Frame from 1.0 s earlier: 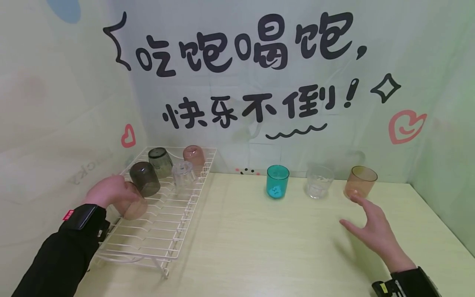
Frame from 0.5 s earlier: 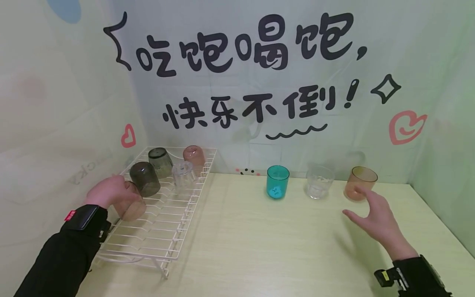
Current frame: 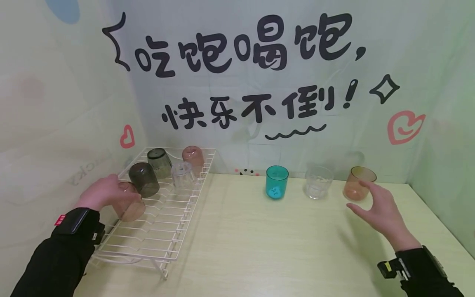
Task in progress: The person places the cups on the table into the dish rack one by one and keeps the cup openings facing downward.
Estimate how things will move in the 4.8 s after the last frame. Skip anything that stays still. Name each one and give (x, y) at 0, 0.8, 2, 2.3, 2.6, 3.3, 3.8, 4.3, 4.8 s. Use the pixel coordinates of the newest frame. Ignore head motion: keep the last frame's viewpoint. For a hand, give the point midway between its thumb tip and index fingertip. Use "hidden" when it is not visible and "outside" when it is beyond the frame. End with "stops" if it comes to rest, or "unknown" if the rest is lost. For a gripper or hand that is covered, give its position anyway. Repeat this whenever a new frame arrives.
left hand: (136, 194) (136, 181) (151, 178) (154, 182) (160, 182) (182, 187) (194, 193) (200, 195) (209, 195)

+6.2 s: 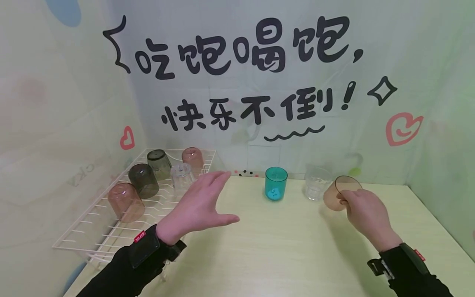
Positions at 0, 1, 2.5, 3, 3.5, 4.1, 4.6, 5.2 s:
amber-pink translucent cup: (341, 193) (311, 188) (285, 179) (285, 179) (280, 181) (277, 183) (275, 183) (271, 181)
left hand: (232, 193) (239, 190) (252, 182) (257, 180) (261, 182) (261, 181) (260, 181) (254, 178)
right hand: (334, 198) (309, 197) (294, 193) (296, 191) (291, 194) (289, 197) (292, 192) (297, 190)

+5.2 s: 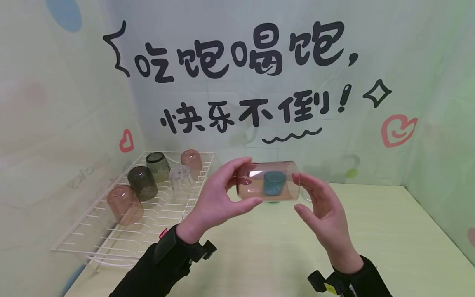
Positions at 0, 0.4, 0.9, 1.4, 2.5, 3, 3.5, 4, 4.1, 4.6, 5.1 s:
amber-pink translucent cup: (268, 181) (258, 181) (244, 179) (232, 178) (206, 181) (192, 181) (182, 183) (175, 183) (174, 183) (169, 187) (166, 192)
left hand: (252, 179) (243, 179) (232, 178) (219, 177) (195, 177) (183, 179) (175, 181) (168, 180) (166, 180) (163, 183) (162, 189)
right hand: (294, 191) (296, 191) (299, 193) (304, 193) (306, 194) (308, 195) (312, 194) (316, 194) stops

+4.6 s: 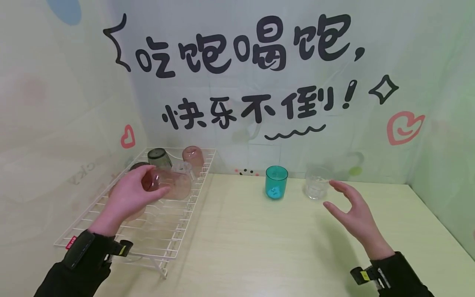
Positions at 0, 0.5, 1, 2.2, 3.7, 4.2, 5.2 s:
amber-pink translucent cup: (170, 184) (167, 189) (168, 192) (173, 201) stops
left hand: (164, 180) (163, 186) (163, 190) (175, 193) (175, 181) (171, 176) (186, 184)
right hand: (321, 191) (320, 192) (321, 192) (316, 188) (314, 186) (313, 185) (307, 183)

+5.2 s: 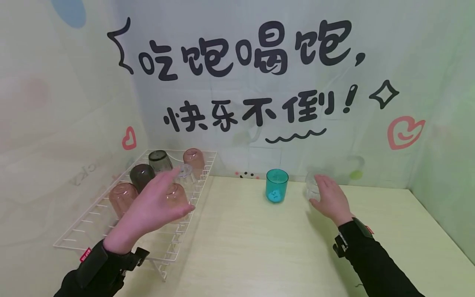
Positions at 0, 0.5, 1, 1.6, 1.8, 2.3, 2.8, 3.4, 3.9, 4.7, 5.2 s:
clear faceted cup: (317, 185) (317, 185) (318, 185) (319, 186) (320, 188) (319, 194) (316, 191) (304, 187) (295, 184) (287, 182) (282, 183)
left hand: (187, 186) (197, 193) (202, 194) (215, 194) (219, 193) (226, 192) (231, 189) (236, 188) (242, 187) (255, 184) (264, 182)
right hand: (308, 186) (308, 188) (310, 190) (310, 193) (312, 193) (313, 196) (312, 197) (303, 196) (298, 194) (293, 193) (290, 194)

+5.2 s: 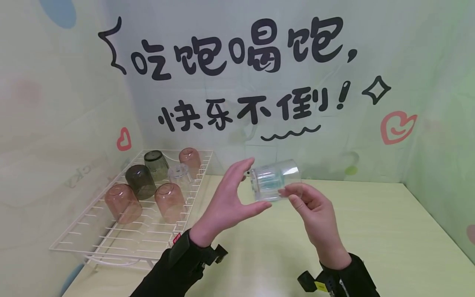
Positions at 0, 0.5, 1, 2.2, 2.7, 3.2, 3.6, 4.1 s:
clear faceted cup: (275, 181) (274, 182) (271, 183) (258, 181) (247, 179) (234, 177) (218, 175) (203, 177)
left hand: (258, 180) (261, 181) (259, 182) (245, 180) (235, 178) (221, 177) (205, 175) (191, 176)
right hand: (284, 191) (284, 192) (282, 193) (290, 192) (296, 194) (296, 196) (299, 197) (300, 198)

